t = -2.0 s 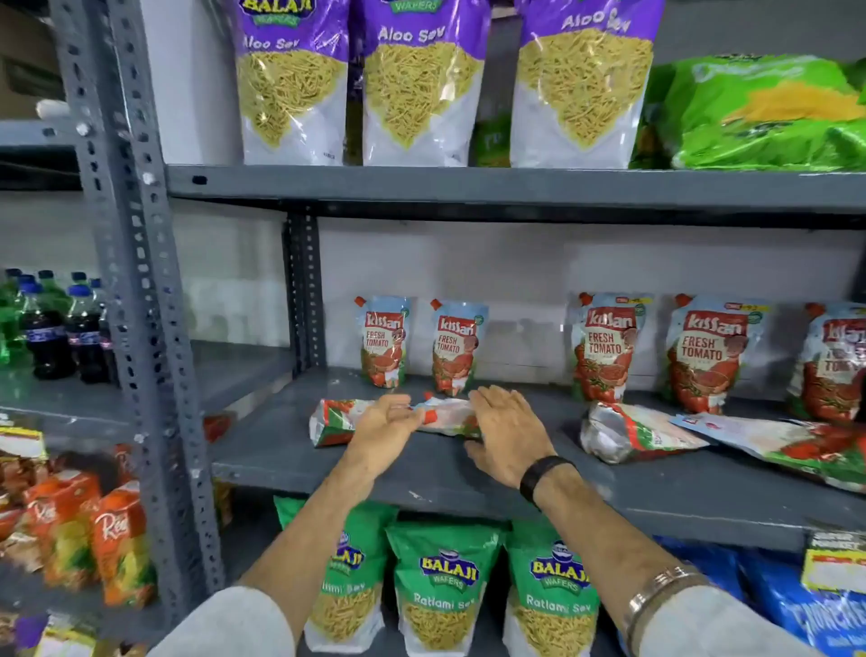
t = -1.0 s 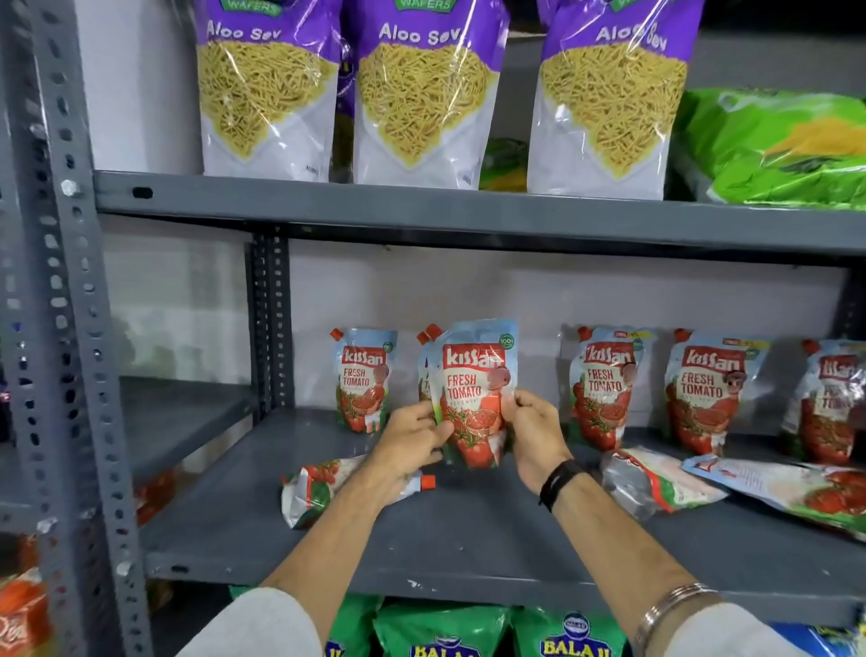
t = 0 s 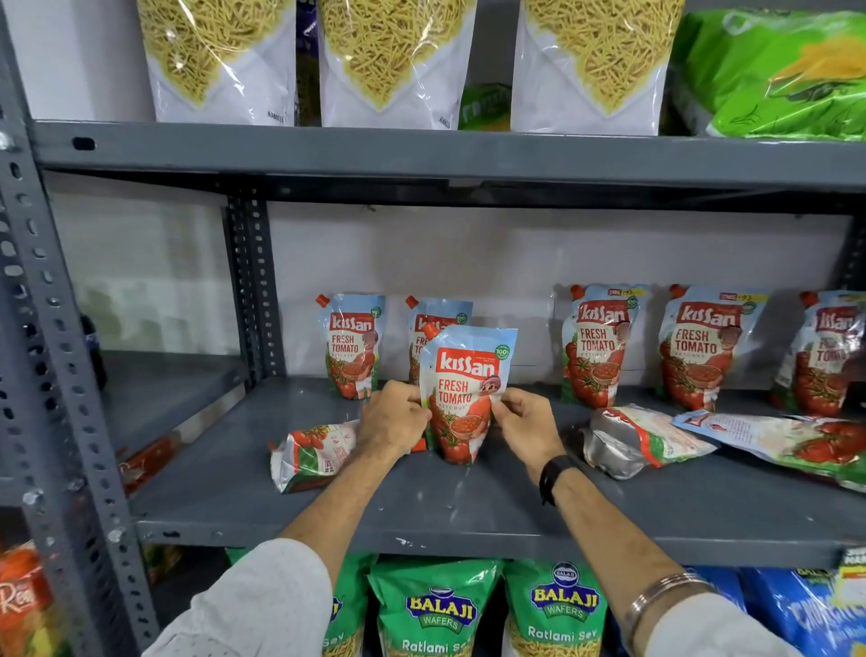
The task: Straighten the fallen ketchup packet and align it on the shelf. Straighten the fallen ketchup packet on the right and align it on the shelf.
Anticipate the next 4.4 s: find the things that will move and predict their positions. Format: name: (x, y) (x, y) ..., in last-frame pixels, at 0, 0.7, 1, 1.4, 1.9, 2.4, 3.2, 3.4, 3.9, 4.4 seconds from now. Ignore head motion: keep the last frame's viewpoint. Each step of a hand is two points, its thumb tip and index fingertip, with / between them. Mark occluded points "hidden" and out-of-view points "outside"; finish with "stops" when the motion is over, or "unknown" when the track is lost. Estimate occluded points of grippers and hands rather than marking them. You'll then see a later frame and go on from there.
small Kissan ketchup pouch: (327, 454) (327, 454) (327, 454) (347, 452) (349, 423) (328, 368) (334, 386) stops
large Kissan ketchup pouch: (643, 440) (643, 440) (643, 440) (643, 440) (643, 440) (643, 440) (643, 440) (643, 440) (643, 440) (675, 432)
left hand: (432, 414)/(432, 407) (414, 410)/(414, 420) (412, 416)/(415, 422) (393, 470)/(373, 432) (339, 418)/(340, 405) (292, 362)/(309, 354) (297, 395)/(307, 379) (286, 407)/(294, 383) (450, 497)/(432, 505) (697, 447)/(680, 418)
right hand: (492, 402)/(479, 399) (477, 439)/(475, 418) (485, 450)/(487, 442) (455, 429)/(493, 435) (408, 452)/(423, 470) (328, 400)/(331, 385) (341, 414)/(350, 400) (345, 435)/(366, 417) (459, 460)/(484, 491) (729, 452)/(739, 471)

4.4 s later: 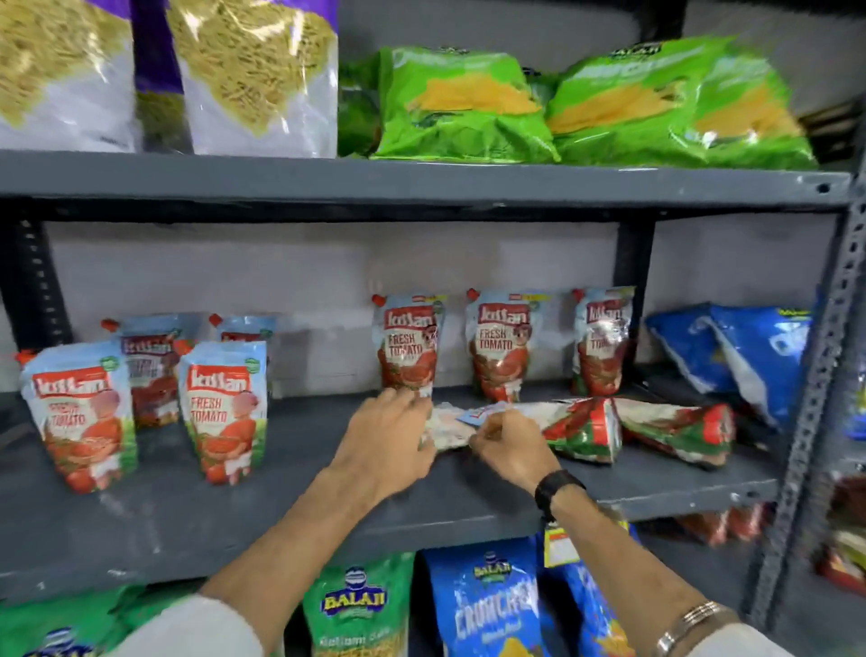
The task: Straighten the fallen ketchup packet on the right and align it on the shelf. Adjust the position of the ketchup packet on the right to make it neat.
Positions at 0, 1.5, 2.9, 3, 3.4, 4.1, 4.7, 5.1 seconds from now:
large Kissan ketchup pouch: (444, 425) (409, 356) (420, 382) stops
large Kissan ketchup pouch: (558, 427) (558, 427) (552, 403) (544, 394) (546, 371) stops
large Kissan ketchup pouch: (674, 428) (674, 428) (674, 428) (674, 428) (674, 428) (674, 428) (670, 427) (658, 386)
left hand: (430, 438)/(427, 413) (418, 423)/(399, 360) (499, 452)/(503, 452) (503, 431)/(504, 424) (520, 377)/(519, 364) (528, 418)/(513, 385) (585, 458)/(558, 458) (629, 435)/(616, 433)
right hand: (476, 439)/(483, 456) (429, 333)/(419, 334) (533, 390)/(536, 390) (546, 363)/(547, 371) (583, 346)/(571, 355) (579, 403)/(562, 372) (617, 426)/(614, 415) (678, 358)/(677, 359)

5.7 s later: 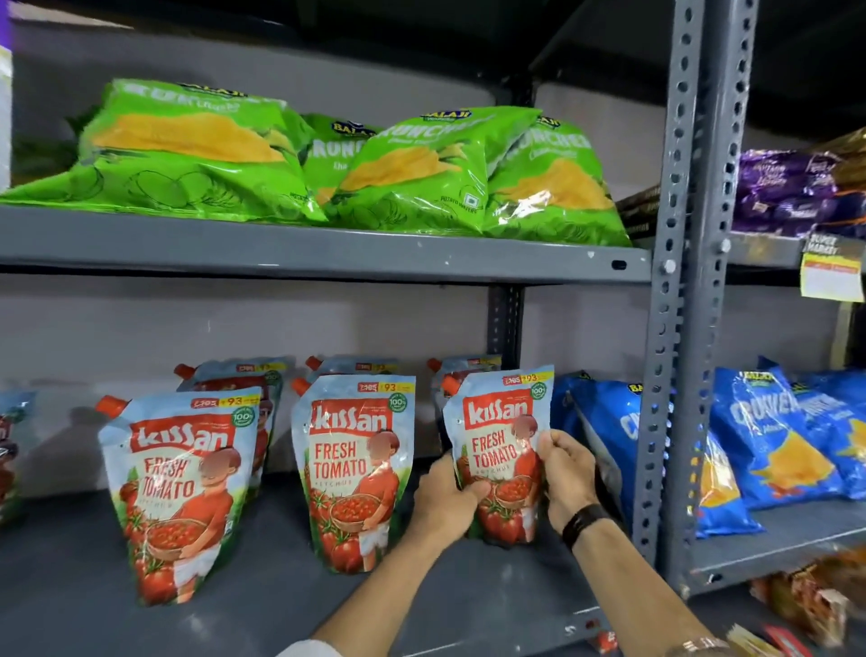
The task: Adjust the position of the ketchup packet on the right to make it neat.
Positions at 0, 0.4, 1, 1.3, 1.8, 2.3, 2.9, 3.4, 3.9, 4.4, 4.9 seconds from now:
large Kissan ketchup pouch: (180, 490) (180, 490) (180, 490) (180, 490) (180, 490) (180, 490) (180, 490) (180, 490) (202, 478) (217, 475) (225, 478)
large Kissan ketchup pouch: (355, 470) (355, 470) (355, 470) (355, 470) (355, 470) (355, 462) (368, 457) (375, 455) stops
left hand: (487, 482)/(477, 455) (478, 466)/(477, 454) (492, 514)/(470, 480) (499, 517)/(468, 475) (493, 524)/(459, 477) (351, 538)/(289, 492) (365, 542)/(332, 496) (158, 532)/(103, 537) (175, 571)/(164, 508) (185, 563)/(163, 515) outside
right hand: (541, 441)/(525, 446) (540, 470)/(519, 466) (528, 517)/(522, 481) (525, 506)/(522, 473) (530, 497)/(537, 469) (368, 542)/(387, 497) (368, 537)/(383, 494) (247, 550)/(286, 524) (195, 559)/(218, 512) (209, 547)/(258, 516) outside

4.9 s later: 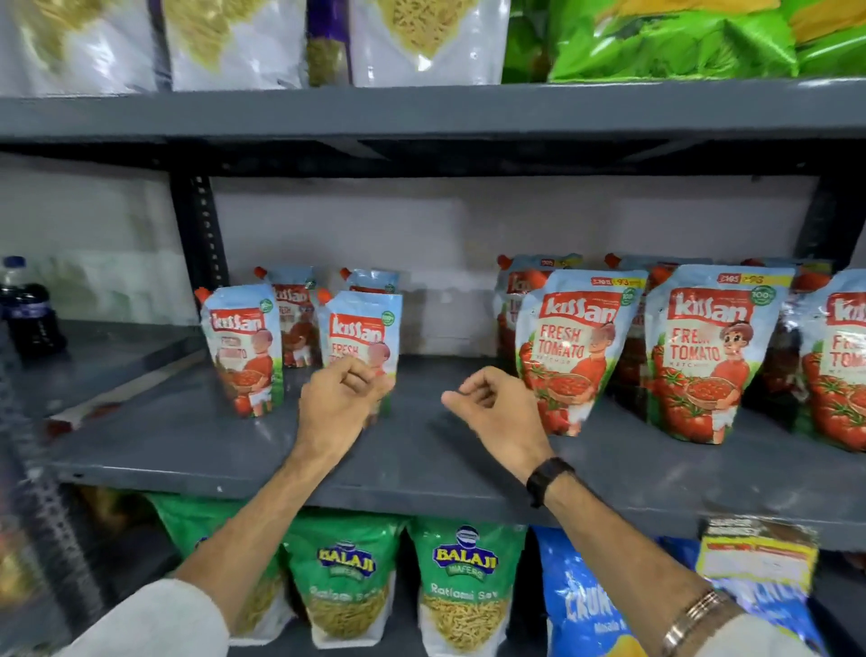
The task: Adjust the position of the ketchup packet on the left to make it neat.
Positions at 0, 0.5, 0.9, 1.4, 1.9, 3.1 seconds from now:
small Kissan ketchup pouch: (360, 345) (369, 354) (351, 351) (348, 348) (333, 345) (333, 345)
left hand: (388, 382)/(372, 388) (366, 417)/(341, 372) (349, 405)/(325, 371) (343, 408)/(319, 372) (207, 388)/(196, 369) (232, 385)/(232, 370)
right hand: (445, 395)/(463, 399) (370, 408)/(379, 386) (355, 396)/(359, 377) (350, 398)/(363, 376) (254, 398)/(288, 376) (246, 396)/(268, 380)

